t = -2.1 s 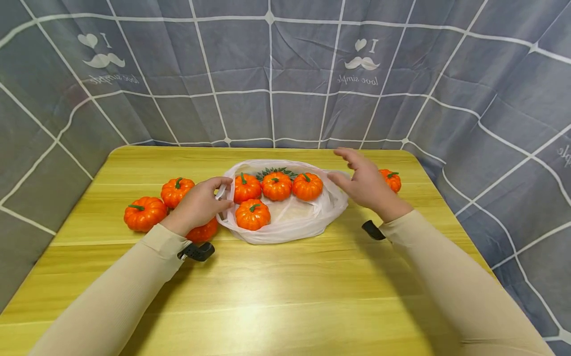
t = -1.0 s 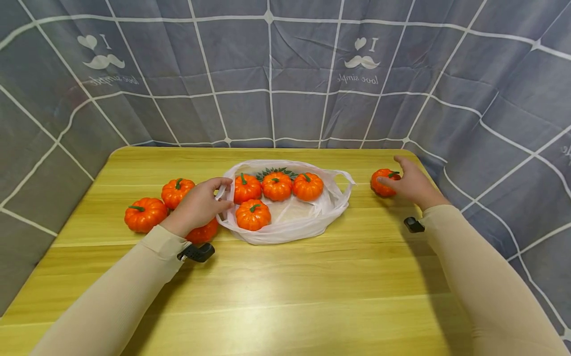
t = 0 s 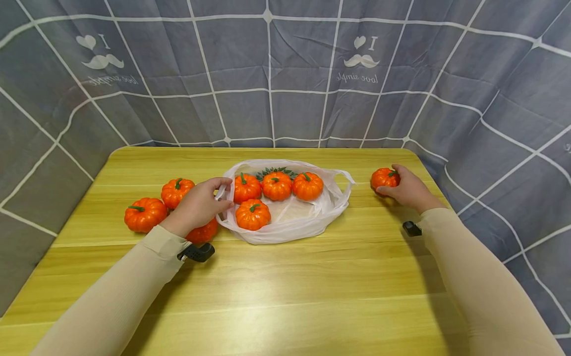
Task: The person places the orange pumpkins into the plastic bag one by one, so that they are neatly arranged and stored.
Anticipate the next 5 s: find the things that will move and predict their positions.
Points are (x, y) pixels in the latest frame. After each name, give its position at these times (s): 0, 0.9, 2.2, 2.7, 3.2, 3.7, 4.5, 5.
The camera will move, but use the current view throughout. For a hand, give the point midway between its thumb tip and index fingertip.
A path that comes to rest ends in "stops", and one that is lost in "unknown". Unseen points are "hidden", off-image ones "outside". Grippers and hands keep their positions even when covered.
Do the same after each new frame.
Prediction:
small orange pumpkin: (385, 181) (384, 181) (382, 174) (367, 166) (344, 165) (329, 161) (293, 195) (285, 207)
right hand: (384, 175) (385, 179) (379, 172) (365, 164) (343, 164) (326, 161) (289, 194) (282, 206)

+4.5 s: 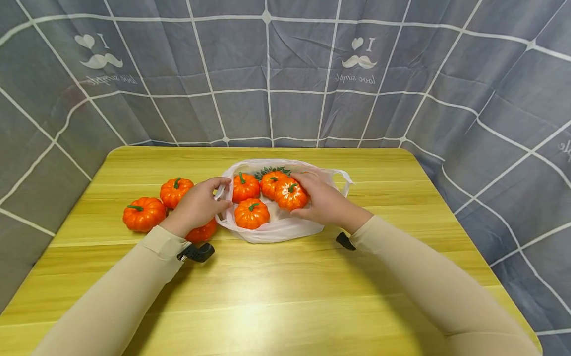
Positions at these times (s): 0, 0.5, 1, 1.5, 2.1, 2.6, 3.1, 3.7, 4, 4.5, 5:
small orange pumpkin: (292, 194) (284, 206) (285, 211) stops
left hand: (228, 191) (228, 191) (228, 192) (228, 192) (228, 192) (228, 191) (228, 188) (215, 199) (210, 210) (206, 220) (206, 223)
right hand: (287, 193) (281, 205) (282, 209) (280, 209) (281, 209) (292, 188) (327, 179) (328, 185) (328, 189) stops

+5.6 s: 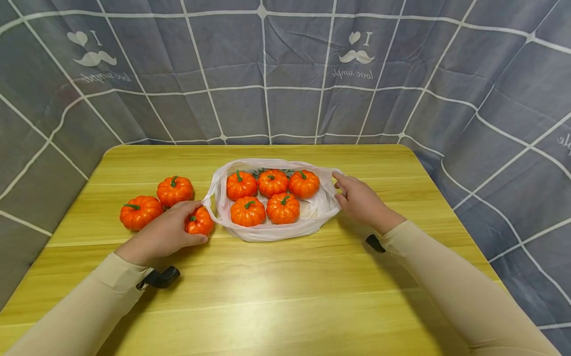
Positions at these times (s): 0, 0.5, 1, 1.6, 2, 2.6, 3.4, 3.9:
small orange pumpkin: (198, 222) (196, 222) (193, 212) (219, 202) (247, 203) (301, 197) (317, 198) (320, 203)
left hand: (203, 222) (202, 219) (200, 209) (225, 198) (255, 194) (306, 191) (323, 197) (323, 200)

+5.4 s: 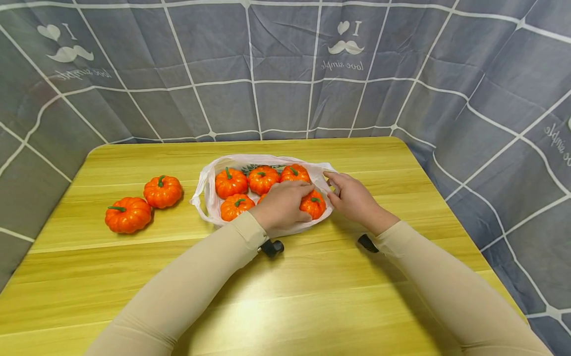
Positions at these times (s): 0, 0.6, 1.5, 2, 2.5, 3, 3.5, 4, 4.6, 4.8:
left hand: (311, 201) (308, 200) (291, 189) (226, 182) (144, 192) (130, 203) (134, 206) stops

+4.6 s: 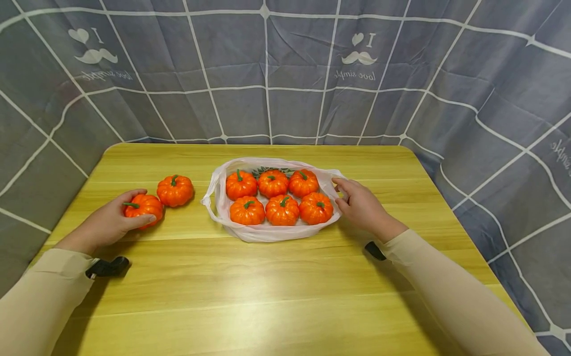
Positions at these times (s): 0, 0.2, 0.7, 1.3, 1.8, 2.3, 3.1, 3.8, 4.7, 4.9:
small orange pumpkin: (144, 211) (144, 211) (143, 211) (140, 207) (156, 195) (208, 183) (255, 183) (259, 186) stops
left hand: (148, 204) (148, 204) (146, 204) (142, 201) (159, 189) (211, 177) (259, 177) (262, 180) stops

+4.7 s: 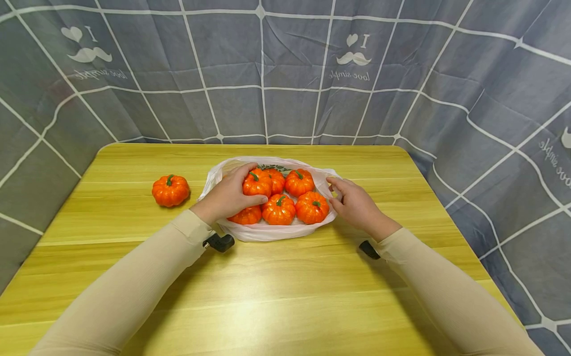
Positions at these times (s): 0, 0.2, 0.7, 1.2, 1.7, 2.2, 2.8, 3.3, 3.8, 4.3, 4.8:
left hand: (259, 180) (259, 180) (251, 175) (211, 165) (174, 171) (173, 180) (175, 186) stops

